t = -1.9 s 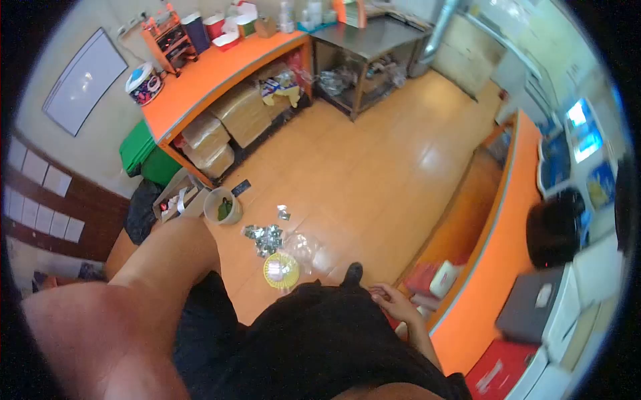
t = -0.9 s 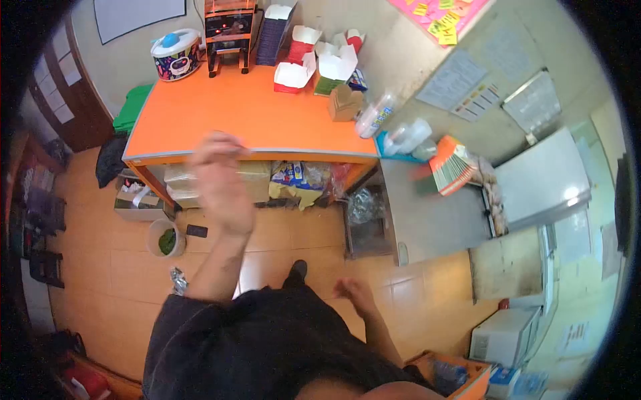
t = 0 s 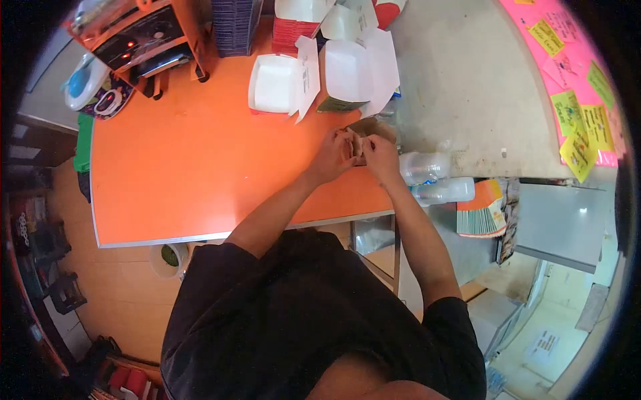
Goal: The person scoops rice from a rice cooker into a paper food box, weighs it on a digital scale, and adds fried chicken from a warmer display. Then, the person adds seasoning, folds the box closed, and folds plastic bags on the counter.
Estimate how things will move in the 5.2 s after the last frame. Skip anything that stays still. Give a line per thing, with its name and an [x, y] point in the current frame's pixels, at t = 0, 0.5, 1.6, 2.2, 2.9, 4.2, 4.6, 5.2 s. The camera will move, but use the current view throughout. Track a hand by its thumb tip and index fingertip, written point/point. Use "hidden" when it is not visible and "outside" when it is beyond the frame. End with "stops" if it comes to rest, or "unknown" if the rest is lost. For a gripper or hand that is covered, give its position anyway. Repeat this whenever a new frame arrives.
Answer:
brown paper food box: [369, 138] [392, 148] [374, 375] outside outside stops
left hand: [356, 160]/[352, 136] [352, 157]/[349, 131] [383, 369]/[379, 367] outside outside unknown
right hand: [364, 140]/[365, 143] [429, 145]/[423, 148] [369, 392]/[368, 392] outside outside unknown

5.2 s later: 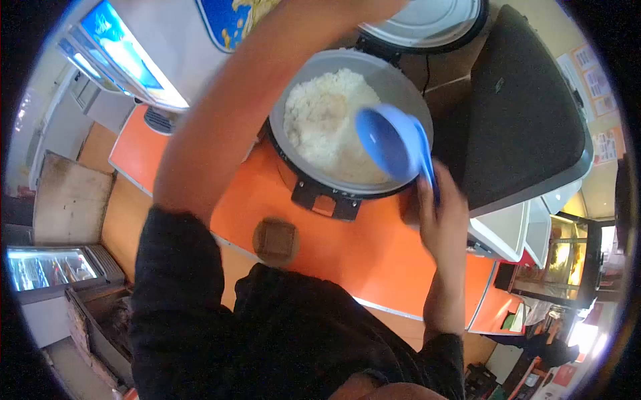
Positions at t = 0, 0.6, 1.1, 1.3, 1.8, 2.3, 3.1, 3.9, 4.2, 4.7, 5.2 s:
blue plastic rice scoop: [393, 143] [313, 118] [295, 136] [298, 134] [311, 114] [297, 137] [299, 139] [352, 112] [359, 131] [346, 150] [319, 121]
hinged rice cooker lid: [426, 14] [393, 15] stops
left hand: outside [312, 214]/[315, 210] [311, 211]/[317, 211] [309, 212]/[313, 215] [309, 211]/[314, 215] [306, 210]/[312, 214] [254, 238]/[247, 232] [258, 242]/[250, 231] [290, 226]/[284, 208] [307, 211]/[293, 188] [305, 212]/[294, 195]
right hand: [425, 180]/[431, 163] [352, 121]/[358, 117] [335, 143]/[346, 143] [345, 141]/[353, 148] [356, 118]/[364, 119] [333, 145]/[339, 140] [344, 150]/[346, 157] [397, 122]/[403, 117] [398, 119]/[405, 121] [399, 161]/[408, 166] [366, 128]/[369, 127]

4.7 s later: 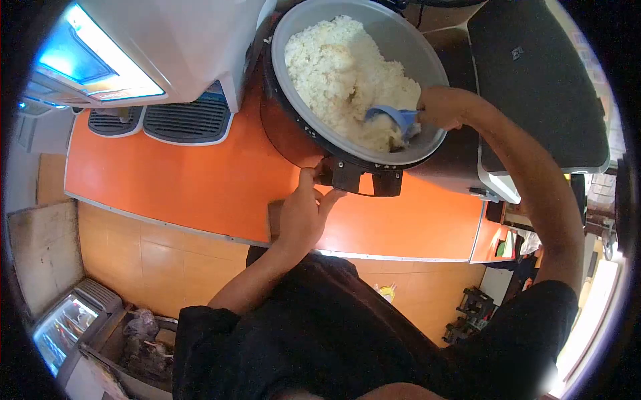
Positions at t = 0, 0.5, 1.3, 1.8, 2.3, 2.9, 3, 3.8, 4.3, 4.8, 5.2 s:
brown paper food box: [277, 218] [277, 218] [277, 218] [277, 218] [277, 218] [277, 218] [277, 218] [277, 218] [285, 220] stops
blue plastic rice scoop: [393, 120] [357, 90] [351, 119] [352, 99] [340, 100] [353, 119] [349, 119] [375, 150] [309, 224] [290, 226] [293, 231]
left hand: [343, 193]/[315, 166] [339, 193]/[316, 174] [340, 192]/[316, 179] [341, 192]/[316, 177] [330, 192]/[317, 181] [337, 189]/[316, 176] [336, 190]/[316, 178] [277, 227]/[255, 219] [270, 224]/[264, 227] [266, 227]/[266, 233] [263, 226]/[269, 235]
right hand: [429, 123]/[436, 127] [398, 89]/[397, 86] [391, 123]/[391, 120] [399, 107]/[395, 126] [375, 106]/[380, 105] [395, 123]/[394, 119] [392, 127]/[391, 123] [429, 183]/[403, 190] [335, 247]/[329, 246] [318, 249]/[322, 234] [317, 238]/[324, 232]

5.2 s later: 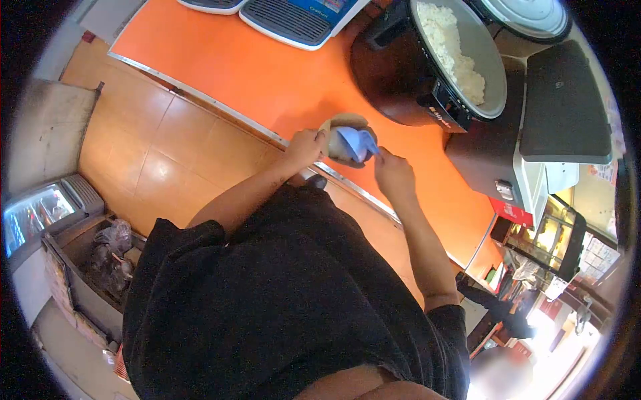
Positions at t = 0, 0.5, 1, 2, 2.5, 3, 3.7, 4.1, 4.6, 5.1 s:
blue plastic rice scoop: [355, 143] [357, 138] [360, 136] [352, 136] [396, 159] [432, 169] hidden hidden [431, 167] [496, 158]
hinged rice cooker lid: [525, 14] [525, 14] [525, 14] [525, 14] [525, 14] hidden hidden hidden [469, 69] [477, 53]
left hand: [324, 131]/[321, 146] [322, 132]/[319, 144] [322, 133]/[319, 147] [323, 131]/[320, 140] [326, 120]/[322, 127] unknown
right hand: [377, 155]/[381, 155] [381, 149]/[384, 154] [385, 149]/[388, 147] [377, 145]/[382, 140] [406, 186]/[396, 187] [424, 185]/[416, 188] unknown

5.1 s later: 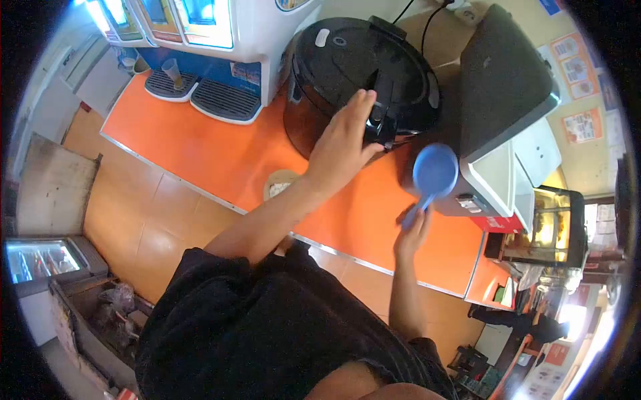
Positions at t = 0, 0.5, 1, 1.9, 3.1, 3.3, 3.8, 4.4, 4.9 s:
brown paper food box: [279, 186] [290, 193] [320, 217] [466, 318] [497, 293] stops
blue plastic rice scoop: [434, 173] [402, 71] [427, 109] [427, 109] hidden hidden hidden hidden hidden
hinged rice cooker lid: [367, 75] [349, 97] stops
white digital kitchen scale: hidden hidden hidden hidden [583, 256] [583, 256] [583, 255] [568, 307] [484, 311]
left hand: [381, 144]/[371, 96] [280, 200]/[276, 194] [303, 212]/[300, 214] [467, 299]/[461, 298] [501, 293]/[500, 288] [552, 306]/[555, 304] [583, 261]/[583, 256] [567, 313]/[572, 301] [484, 325]/[477, 318]
right hand: [421, 208]/[421, 197] [432, 100]/[454, 97] [336, 225]/[339, 217] [468, 335]/[466, 329] [545, 296]/[544, 292] [584, 281]/[584, 277] [583, 254]/[583, 249] [566, 314]/[570, 309] [510, 306]/[512, 299]

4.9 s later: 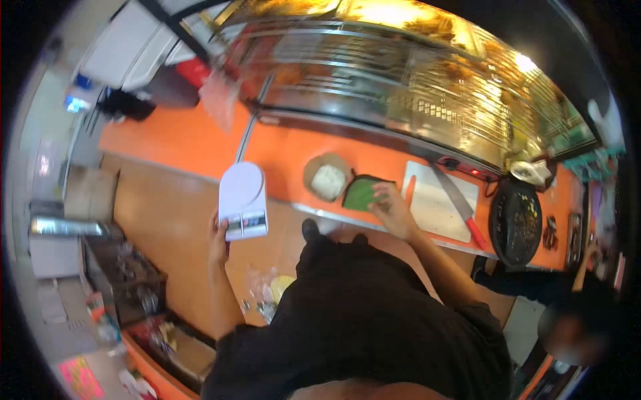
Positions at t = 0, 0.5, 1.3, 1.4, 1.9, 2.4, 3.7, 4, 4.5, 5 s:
brown paper food box: [327, 178] [326, 178] [263, 152] stops
white digital kitchen scale: [242, 201] [272, 172] [266, 180] stops
clear plastic glove: [219, 96] [219, 96] [219, 96] [219, 96] [219, 96] [218, 95] [385, 111] [359, 123] [295, 162] [254, 167]
left hand: [226, 221]/[220, 209] [258, 187]/[252, 175] [248, 187]/[247, 172] [248, 188]/[248, 172] [249, 189]/[248, 172] [218, 107]/[203, 91] [371, 121]/[372, 116] [336, 155]/[334, 139] [272, 167]/[274, 168] [237, 166]/[240, 162]
right hand: [369, 208]/[374, 188] [335, 183]/[343, 177] [277, 152]/[281, 149] [284, 153]/[288, 151] [271, 190]/[296, 177] [307, 197]/[316, 191] [373, 166]/[403, 152] [355, 159]/[363, 153] [285, 173]/[289, 173] [241, 171]/[238, 167]

